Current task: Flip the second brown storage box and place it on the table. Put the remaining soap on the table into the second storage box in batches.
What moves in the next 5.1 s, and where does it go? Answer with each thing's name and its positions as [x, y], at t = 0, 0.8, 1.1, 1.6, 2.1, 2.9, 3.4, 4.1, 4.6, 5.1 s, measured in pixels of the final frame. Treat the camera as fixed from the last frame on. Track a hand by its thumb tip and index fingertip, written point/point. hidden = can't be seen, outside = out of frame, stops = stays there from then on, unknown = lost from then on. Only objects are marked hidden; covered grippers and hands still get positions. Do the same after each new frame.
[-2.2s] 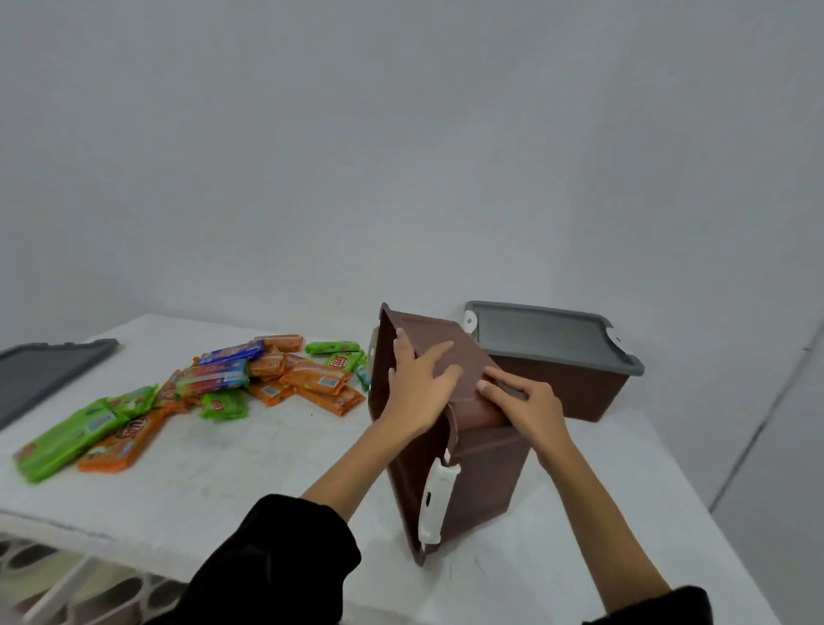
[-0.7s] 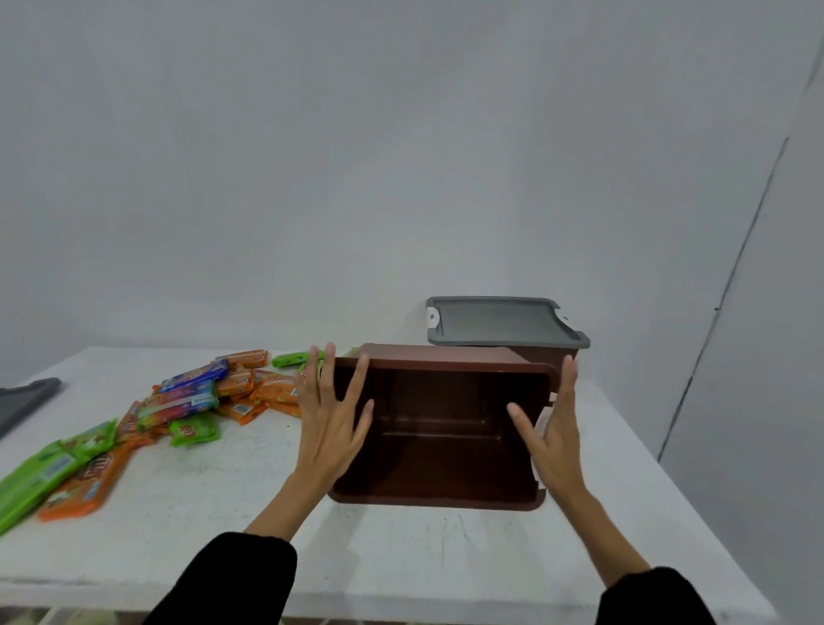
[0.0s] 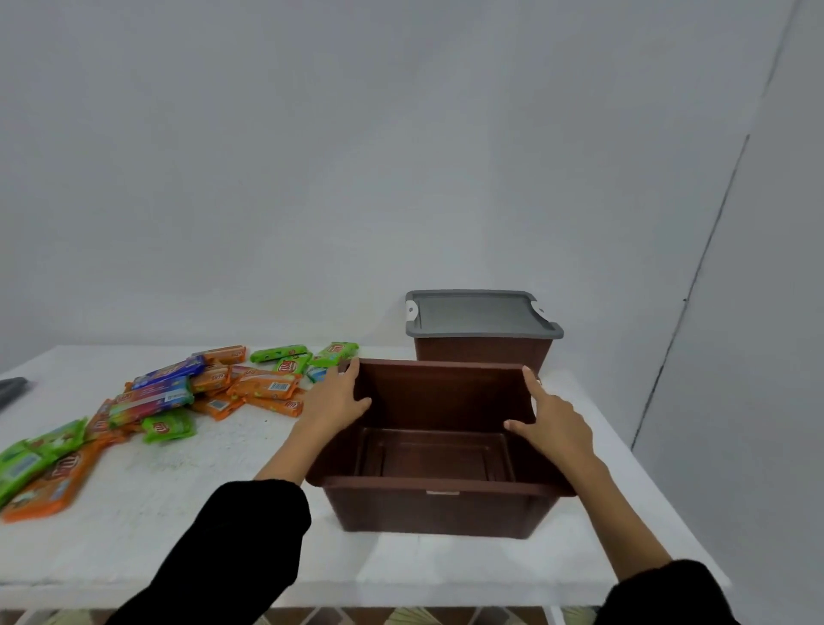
open brown storage box: [440, 448] [440, 452] [443, 451] [474, 427] [479, 424] [472, 425] stops
green soap packet: [18, 469] [18, 469] [18, 469] [18, 469] [18, 469] outside outside [319, 310] [445, 398] [438, 421]
rainbow soap packet: [151, 403] [151, 403] [151, 403] [151, 403] [151, 403] [122, 396] [129, 407] [399, 321] [489, 412] [479, 421]
left hand: [370, 394]/[353, 349] [352, 382]/[343, 360] [374, 407]/[345, 367] [397, 396]/[378, 350] [360, 377]/[348, 355] [27, 479]/[3, 440] [34, 480]/[2, 445] [339, 335]/[345, 301] [452, 422]/[464, 384] [444, 444]/[452, 407]
right hand: [505, 415]/[528, 359] [532, 393]/[549, 372] [503, 409]/[521, 369] [534, 403]/[546, 358] [518, 386]/[524, 358] [120, 412]/[123, 377] [130, 433]/[119, 397] [389, 339]/[371, 299] [494, 432]/[478, 394] [487, 444]/[469, 403]

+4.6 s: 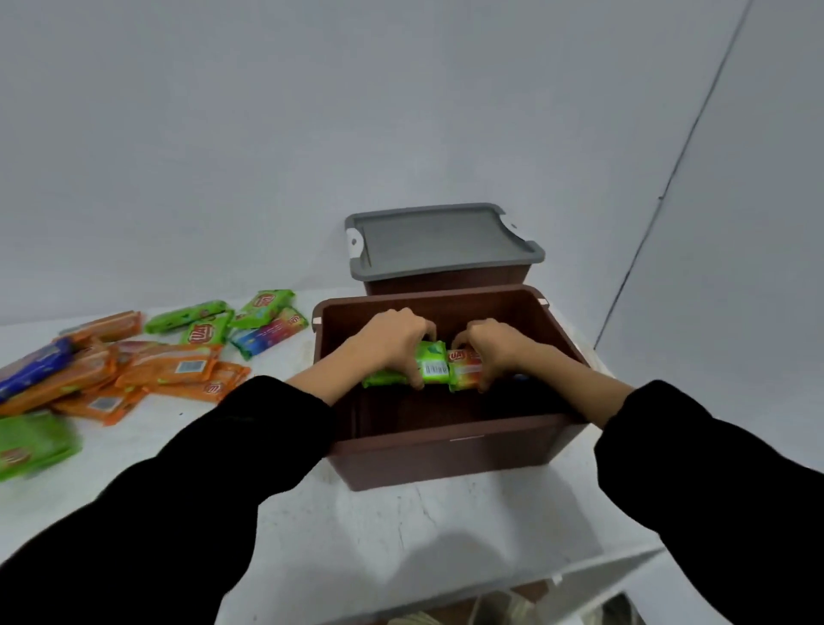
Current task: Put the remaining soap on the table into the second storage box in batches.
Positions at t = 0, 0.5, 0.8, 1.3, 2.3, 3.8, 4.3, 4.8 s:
green soap packet: [415, 365] [409, 389] [416, 387] [400, 399] stops
green soap packet: outside outside outside outside outside [418, 363] [418, 381] [395, 388]
orange soap packet: [167, 366] [167, 366] [167, 366] [167, 366] [137, 373] [466, 361] [467, 376] [466, 384]
left hand: [424, 386]/[433, 334] [417, 411]/[420, 362] [416, 405]/[420, 360] [328, 304]/[333, 294] outside [428, 383]/[439, 333] [412, 406]/[427, 352] [429, 359]/[424, 321]
right hand: [476, 389]/[451, 342] [468, 401]/[440, 353] [470, 401]/[440, 357] [385, 311]/[377, 292] [132, 383]/[117, 363] [479, 386]/[448, 336] [471, 387]/[436, 348] [451, 364]/[431, 335]

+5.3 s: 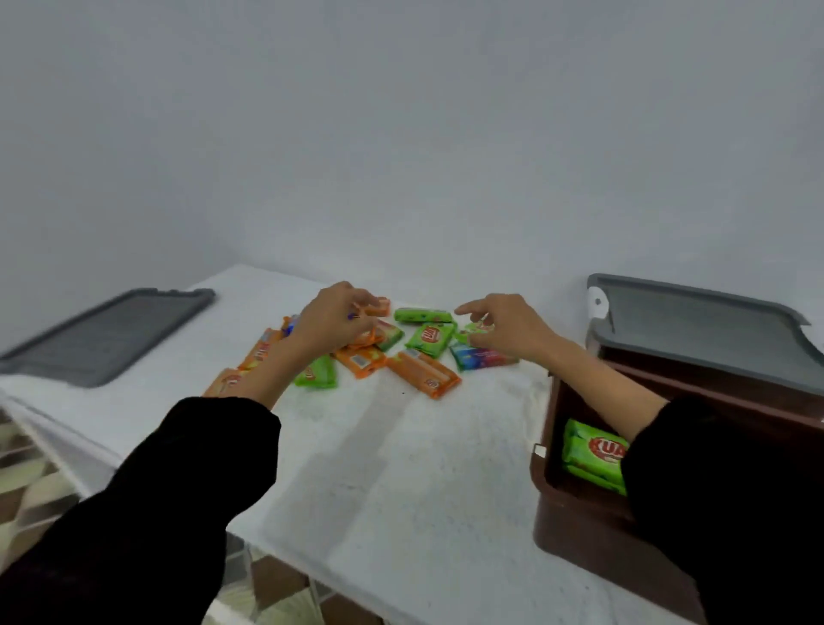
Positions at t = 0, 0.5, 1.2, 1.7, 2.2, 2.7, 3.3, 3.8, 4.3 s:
orange soap packet: [225, 383] [233, 386] [246, 370] [538, 338] [637, 459] [633, 465] [618, 452] [621, 462] [621, 462]
orange soap packet: [424, 372] [414, 371] [430, 354] [643, 360] [716, 486] [700, 489] [719, 484] [722, 493] [722, 493]
blue soap packet: [291, 323] [291, 323] [291, 323] [291, 323] [291, 323] [291, 323] [291, 323] [291, 323] [333, 315]
left hand: [376, 320]/[379, 307] [253, 408]/[233, 371] [262, 381]/[251, 348] [542, 375]/[560, 324] [616, 472]/[669, 445] [612, 471]/[673, 435] [651, 464]/[661, 422] [460, 290]/[465, 271] [346, 334]/[341, 302]
right hand: [467, 337]/[454, 309] [395, 390]/[388, 355] [415, 366]/[407, 325] [627, 379]/[599, 303] [727, 510]/[701, 442] [681, 517]/[677, 426] [678, 485]/[684, 430] [518, 324]/[517, 281] [404, 348]/[408, 323]

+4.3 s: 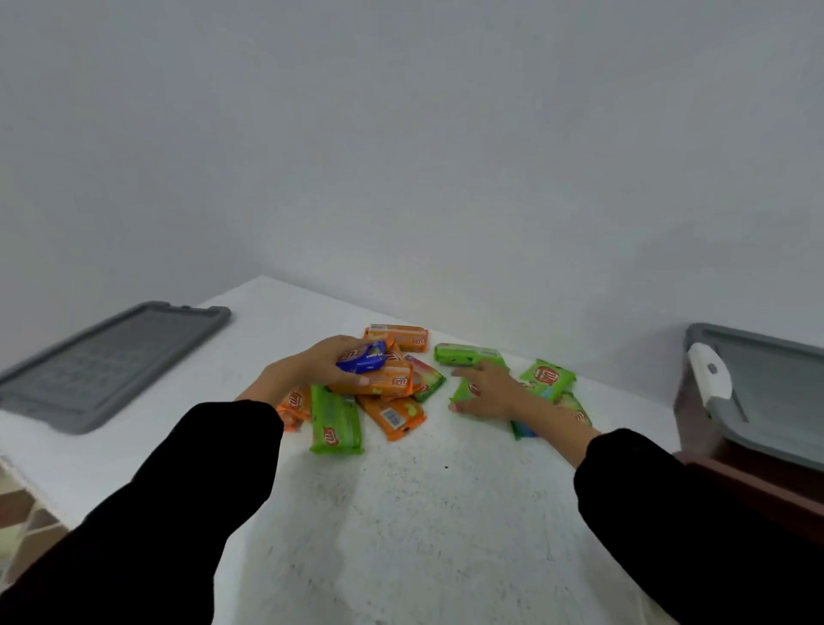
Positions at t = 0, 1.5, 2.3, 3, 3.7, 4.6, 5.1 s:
blue soap packet: [362, 357] [661, 405] outside outside outside stops
green soap packet: [470, 389] [807, 436] outside outside outside stops
green soap packet: [546, 379] [546, 379] [546, 379] [546, 379] [546, 379] [545, 392] [540, 396]
left hand: [378, 385]/[373, 339] [680, 447]/[700, 371] outside outside [617, 388]/[617, 362] [412, 394]/[401, 347] [409, 395]/[406, 355]
right hand: [447, 403]/[451, 369] [784, 475]/[752, 353] outside outside [679, 440]/[666, 383] [506, 404]/[517, 408] [527, 406]/[514, 361]

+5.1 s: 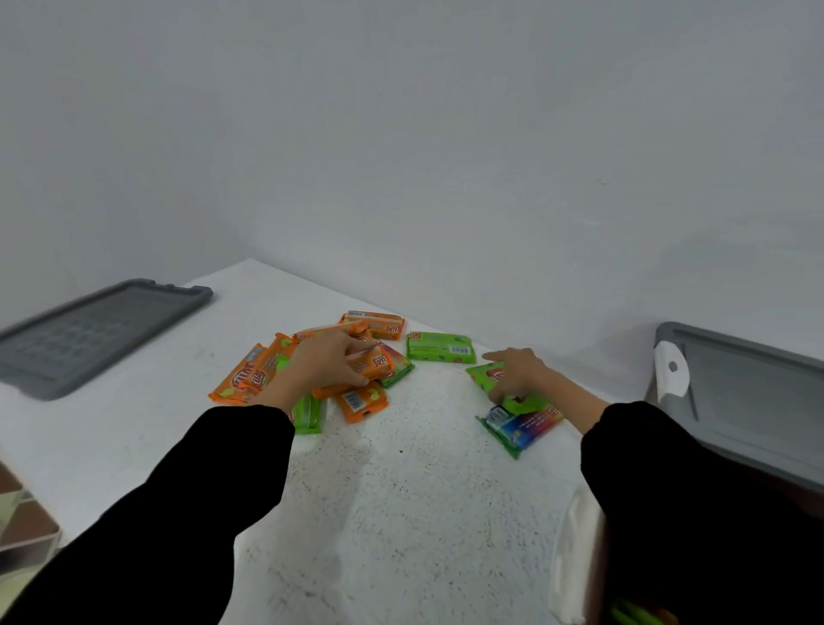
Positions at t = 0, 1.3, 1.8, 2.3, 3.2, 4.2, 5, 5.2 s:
orange soap packet: [354, 369] [747, 604] [734, 593] [720, 579] [664, 546] stops
green soap packet: [506, 388] outside outside outside hidden hidden hidden outside
green soap packet: [306, 412] [306, 412] [306, 412] [306, 412] [306, 412] [326, 395] outside outside
rainbow soap packet: [523, 424] [523, 424] [523, 424] [523, 424] [523, 424] [511, 390] outside outside
left hand: [372, 380]/[376, 341] outside/[822, 590] outside outside/[818, 585] [376, 383]/[371, 355] [356, 404]/[329, 354] outside outside
right hand: [490, 397]/[483, 352] outside outside outside [489, 402]/[471, 361] [505, 406]/[474, 350] outside outside

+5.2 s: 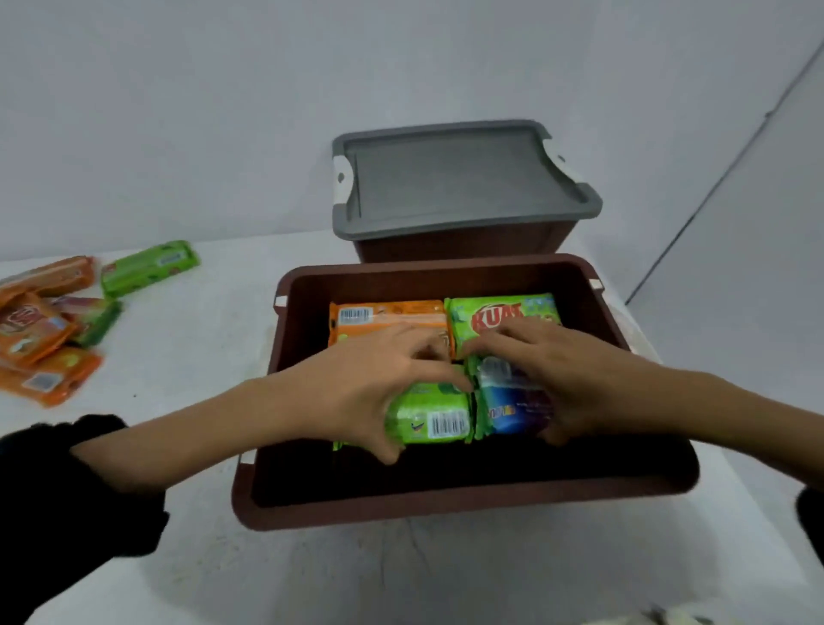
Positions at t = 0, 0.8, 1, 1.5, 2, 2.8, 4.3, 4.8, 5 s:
green soap packet: [425, 414] [422, 439] [422, 438] [378, 438] hidden hidden hidden hidden hidden
rainbow soap packet: [512, 399] [480, 431] [483, 429] [488, 435] hidden hidden hidden hidden hidden
orange soap packet: outside outside outside outside outside outside [424, 426] [427, 424] [398, 432]
orange soap packet: [28, 329] [28, 329] [28, 329] [28, 329] [28, 329] [60, 342] [496, 417] [492, 415] [505, 416]
left hand: [407, 457]/[472, 384] [421, 407]/[463, 390] [412, 411]/[460, 394] [284, 296]/[299, 270] outside outside [416, 448]/[456, 382] [417, 437]/[452, 387] [436, 426]/[455, 382]
right hand: [519, 436]/[452, 346] [487, 407]/[447, 381] [493, 423]/[455, 380] [338, 315]/[313, 281] outside [71, 366]/[10, 327] [505, 429]/[450, 379] [491, 428]/[448, 385] [468, 417]/[428, 376]

